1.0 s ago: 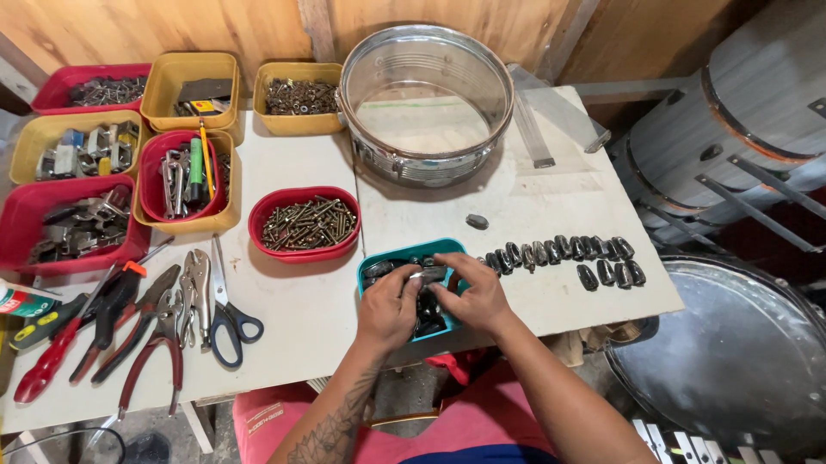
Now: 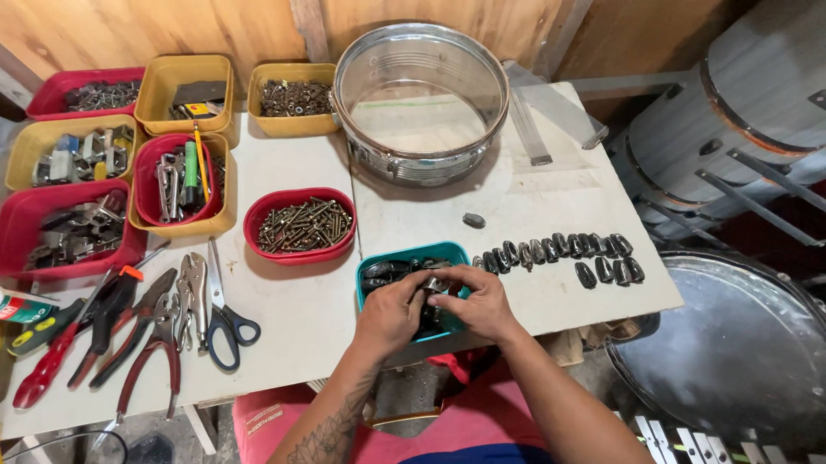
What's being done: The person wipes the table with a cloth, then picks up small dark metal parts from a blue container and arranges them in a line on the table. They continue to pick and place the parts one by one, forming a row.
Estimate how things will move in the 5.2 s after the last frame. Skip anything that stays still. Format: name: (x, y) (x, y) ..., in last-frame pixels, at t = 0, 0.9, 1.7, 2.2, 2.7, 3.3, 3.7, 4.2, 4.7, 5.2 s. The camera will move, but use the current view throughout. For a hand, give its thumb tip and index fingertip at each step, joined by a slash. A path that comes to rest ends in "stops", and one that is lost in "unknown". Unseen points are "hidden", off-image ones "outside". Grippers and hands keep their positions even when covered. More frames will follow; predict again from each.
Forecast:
right hand: (430, 299)/(434, 271) (438, 285)/(441, 267) (438, 280)/(446, 272) (436, 286)/(446, 274) (438, 290)/(443, 278) (437, 288)/(441, 272) (437, 287)/(440, 271) (436, 288)/(438, 270) (435, 291)/(440, 271) (444, 284)/(450, 273)

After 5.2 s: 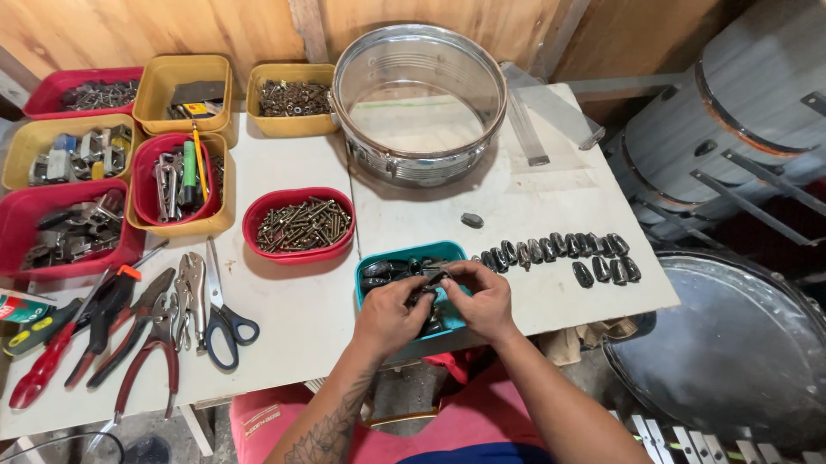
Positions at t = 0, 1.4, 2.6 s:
left hand: (430, 296)/(428, 277) (421, 287)/(426, 283) (417, 284)/(423, 282)
right hand: (444, 281)/(450, 270) (428, 303)/(442, 281) (430, 300)/(442, 280)

